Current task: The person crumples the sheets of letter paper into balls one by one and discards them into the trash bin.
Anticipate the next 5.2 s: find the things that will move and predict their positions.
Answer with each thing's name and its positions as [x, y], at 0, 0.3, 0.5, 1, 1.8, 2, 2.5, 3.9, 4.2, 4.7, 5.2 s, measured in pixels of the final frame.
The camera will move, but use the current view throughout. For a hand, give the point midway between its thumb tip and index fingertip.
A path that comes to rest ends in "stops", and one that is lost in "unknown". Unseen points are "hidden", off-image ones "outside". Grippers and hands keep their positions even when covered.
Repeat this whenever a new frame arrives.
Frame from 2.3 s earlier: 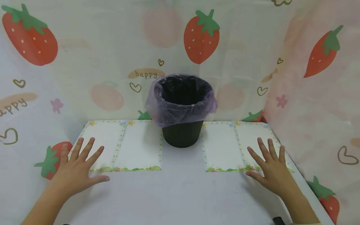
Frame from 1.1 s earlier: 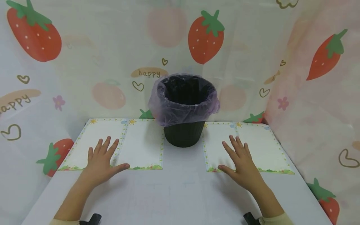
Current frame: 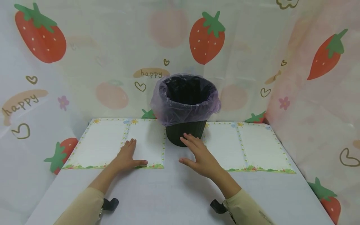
white letter paper with floral border: [145, 142] [145, 143] [145, 145] [144, 154] [141, 170] [140, 171] [141, 170] [139, 165] [137, 164] [143, 151] [169, 140]
left hand: [142, 148] [142, 150] [142, 152] [139, 164] [127, 177] [127, 177] [128, 179] [125, 170] [119, 160] [121, 151] [147, 138]
right hand: [178, 147] [170, 146] [165, 147] [156, 143] [155, 148] [156, 149] [156, 150] [158, 151] [157, 150] [168, 145] [190, 136]

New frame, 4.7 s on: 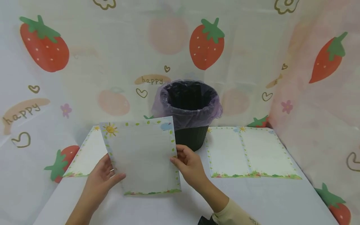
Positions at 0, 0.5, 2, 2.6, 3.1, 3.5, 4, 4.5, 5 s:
white letter paper with floral border: [144, 157] [170, 146] [171, 148] [179, 148] [177, 158] [177, 158] [177, 153] [175, 152] [187, 146]
left hand: [122, 158] [149, 144] [156, 142] [175, 156] [181, 163] [184, 162] [178, 161] [176, 161] [180, 161]
right hand: [169, 151] [192, 141] [184, 159] [191, 149] [182, 156] [181, 150] [183, 153] [178, 158] [188, 148]

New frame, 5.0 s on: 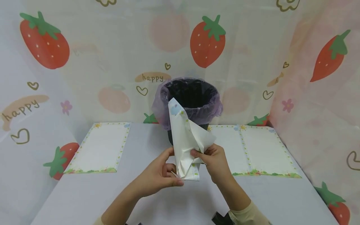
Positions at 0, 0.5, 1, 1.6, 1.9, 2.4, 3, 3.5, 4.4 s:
white letter paper with floral border: [187, 144] [182, 142] [171, 148] [181, 153] [182, 157] [180, 155] [179, 155] [177, 159] [180, 160]
left hand: [180, 159] [177, 151] [170, 148] [178, 155] [182, 158] [180, 157] [177, 159] [176, 160] [173, 155]
right hand: [188, 146] [184, 153] [177, 159] [181, 158] [180, 160] [185, 154] [185, 149] [177, 158] [184, 154]

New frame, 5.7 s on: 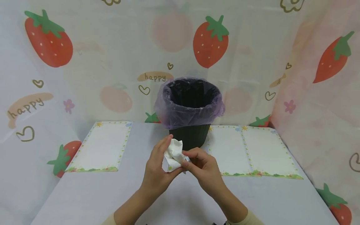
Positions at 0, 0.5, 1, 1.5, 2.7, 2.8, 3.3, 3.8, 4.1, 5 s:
white letter paper with floral border: [175, 156] [172, 156] [170, 158] [170, 158] [177, 155] [176, 156] [178, 156] [180, 155] [179, 156] [182, 159]
left hand: [177, 150] [176, 151] [174, 155] [171, 154] [179, 155] [179, 155] [179, 155] [179, 154] [178, 155] [179, 157]
right hand: [179, 156] [177, 161] [176, 161] [176, 162] [180, 153] [180, 154] [179, 155] [180, 154] [180, 154] [180, 160]

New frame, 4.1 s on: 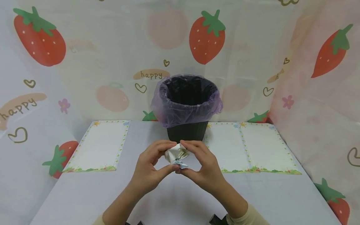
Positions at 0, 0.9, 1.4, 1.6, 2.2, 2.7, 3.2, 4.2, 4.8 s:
white letter paper with floral border: [177, 155] [179, 158] [184, 157] [181, 159] [175, 153] [178, 155] [179, 152] [183, 147] [185, 145]
left hand: [175, 154] [176, 156] [180, 156] [178, 159] [171, 154] [173, 155] [173, 151] [162, 106] [165, 91]
right hand: [177, 153] [177, 158] [182, 155] [179, 157] [178, 151] [179, 155] [180, 153] [185, 148] [188, 145]

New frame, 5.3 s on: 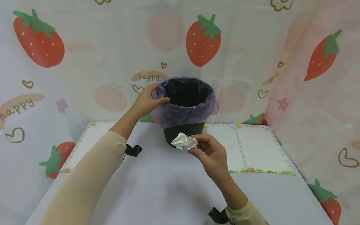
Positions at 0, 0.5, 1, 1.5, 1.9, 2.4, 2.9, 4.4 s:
white letter paper with floral border: [184, 142] [188, 136] [198, 116] [199, 91] [195, 77] [189, 59] [181, 61] hidden
right hand: [188, 143] [192, 136] [203, 118] [203, 92] [198, 77] [189, 61] [181, 62] [176, 71]

